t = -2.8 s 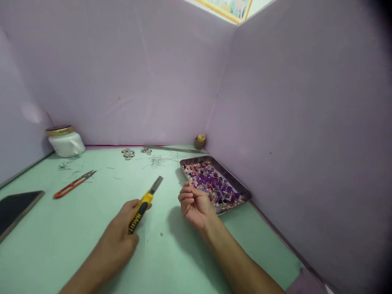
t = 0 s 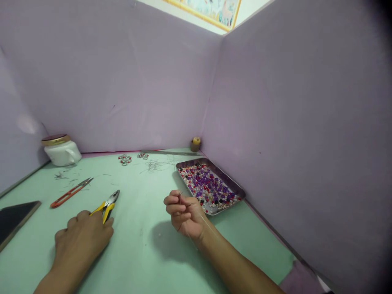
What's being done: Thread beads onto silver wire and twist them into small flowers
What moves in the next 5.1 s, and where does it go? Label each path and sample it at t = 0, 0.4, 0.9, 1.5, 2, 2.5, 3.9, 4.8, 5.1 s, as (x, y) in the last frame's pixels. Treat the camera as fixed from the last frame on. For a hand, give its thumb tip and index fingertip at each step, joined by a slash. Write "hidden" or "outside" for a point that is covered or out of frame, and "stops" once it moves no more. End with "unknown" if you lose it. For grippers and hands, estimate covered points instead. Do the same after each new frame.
yellow and black pliers: (106, 209) (92, 224) (92, 224) (92, 224) (106, 211) (126, 218) (148, 236) (156, 223) (157, 220)
thin silver wire: (183, 204) (153, 226) (150, 228) (149, 238) (167, 202) (188, 183) (171, 197) (175, 195) (176, 192)
left hand: (108, 215)/(101, 221) (145, 219)/(144, 232) (149, 230)/(146, 236) (141, 228)/(142, 235) (97, 230)/(102, 222) (120, 245)/(135, 222) (156, 249)/(156, 252) (147, 259)/(159, 225) (142, 252)/(157, 223)
right hand: (181, 196)/(179, 194) (152, 218)/(159, 223) (152, 218)/(151, 224) (149, 235)/(152, 236) (171, 196)/(172, 196) (193, 179)/(192, 180) (175, 199)/(171, 202) (178, 189)/(179, 192) (177, 190)/(177, 192)

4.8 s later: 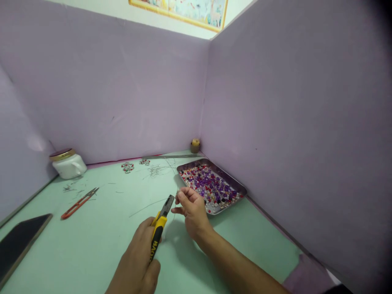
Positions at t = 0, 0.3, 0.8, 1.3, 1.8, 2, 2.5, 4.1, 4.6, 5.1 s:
yellow and black pliers: (159, 226) (161, 224) (160, 227) (111, 218) (85, 243) stops
thin silver wire: (176, 198) (176, 195) (176, 195) (171, 201) (155, 234) (153, 235) (150, 233) (118, 217) (120, 219) (122, 221)
left hand: (153, 261)/(163, 229) (149, 255)/(161, 226) (146, 258)/(161, 227) (106, 235)/(109, 233) (151, 233)/(154, 240) (155, 235)/(153, 245) (151, 234)/(149, 239) (109, 214)/(109, 217) (109, 214)/(110, 215) (112, 215)/(112, 217)
right hand: (178, 192)/(179, 195) (177, 194)/(177, 195) (176, 196)/(176, 198) (172, 199)/(174, 201) (154, 233)/(157, 224) (153, 229)/(158, 222) (153, 228)/(154, 222) (149, 234)/(149, 229) stops

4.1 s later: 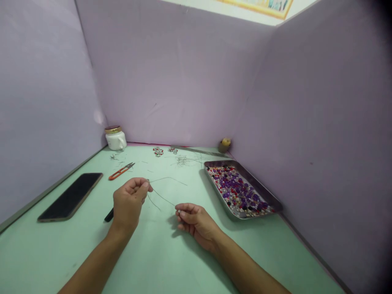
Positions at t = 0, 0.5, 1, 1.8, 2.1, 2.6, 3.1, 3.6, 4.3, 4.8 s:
thin silver wire: (156, 189) (156, 192) (158, 193) (159, 194) (167, 202) (178, 214) (179, 214) (180, 213) (183, 213) (181, 209)
left hand: (150, 184)/(149, 187) (150, 185)/(150, 186) (152, 186)/(152, 188) (156, 188)/(154, 190) (164, 202)/(161, 203) (175, 213)/(172, 214) (179, 209)/(177, 210) (180, 207)/(180, 214) (185, 208)/(187, 210) (181, 204)/(182, 205)
right hand: (178, 213)/(177, 208) (178, 216)/(176, 209) (178, 215)/(176, 209) (178, 214)/(175, 209) (191, 197)/(181, 201) (195, 198)/(194, 200) (181, 214)/(180, 220) (180, 213)/(183, 215) (183, 210)/(187, 216) (179, 220)/(174, 209)

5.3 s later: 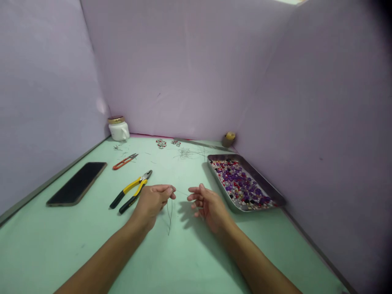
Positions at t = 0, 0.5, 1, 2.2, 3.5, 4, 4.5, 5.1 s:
thin silver wire: (170, 206) (178, 209) (179, 209) (181, 225) (184, 202) (189, 199) (192, 207) (193, 236)
left hand: (176, 189)/(177, 193) (183, 195)/(183, 198) (182, 194)/(182, 198) (179, 230)/(188, 214) (173, 203)/(177, 207) (176, 213)/(180, 219) (182, 211)/(184, 213) (182, 216)/(186, 219)
right hand: (197, 186)/(189, 191) (184, 212)/(182, 220) (180, 232)/(179, 236) (183, 236)/(183, 225) (190, 203)/(193, 203) (195, 197)/(198, 197) (195, 205)/(198, 203) (196, 232)/(196, 225)

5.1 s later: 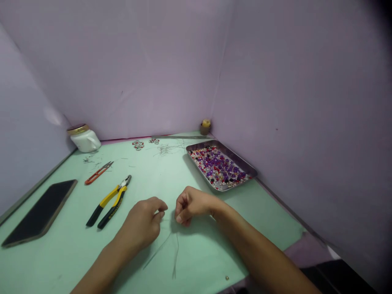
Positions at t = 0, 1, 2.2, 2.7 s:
thin silver wire: (175, 229) (166, 204) stops
left hand: (163, 214)/(168, 215) (169, 200)/(165, 206) (166, 200)/(162, 205) (167, 199)/(163, 202)
right hand: (177, 225)/(178, 219) (164, 207)/(168, 201) (168, 200)/(169, 203) (167, 199)/(168, 202)

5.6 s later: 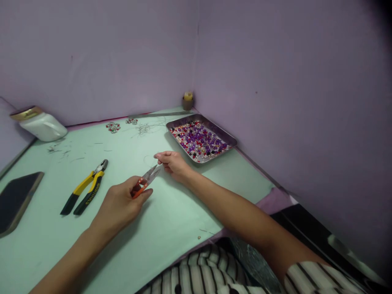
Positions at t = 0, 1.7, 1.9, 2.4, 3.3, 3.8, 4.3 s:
orange thread snips: (146, 181) hidden (130, 187) (130, 187) (128, 185) (117, 181) (115, 177)
thin silver wire: hidden hidden (156, 158) (154, 158) (156, 151) (142, 166) (140, 170)
left hand: (150, 191)/(143, 191) (189, 139)/(199, 132) (147, 142)/(153, 137) (213, 238)/(211, 238) (123, 186)/(127, 182) (115, 188)/(119, 186) (123, 178)/(121, 173)

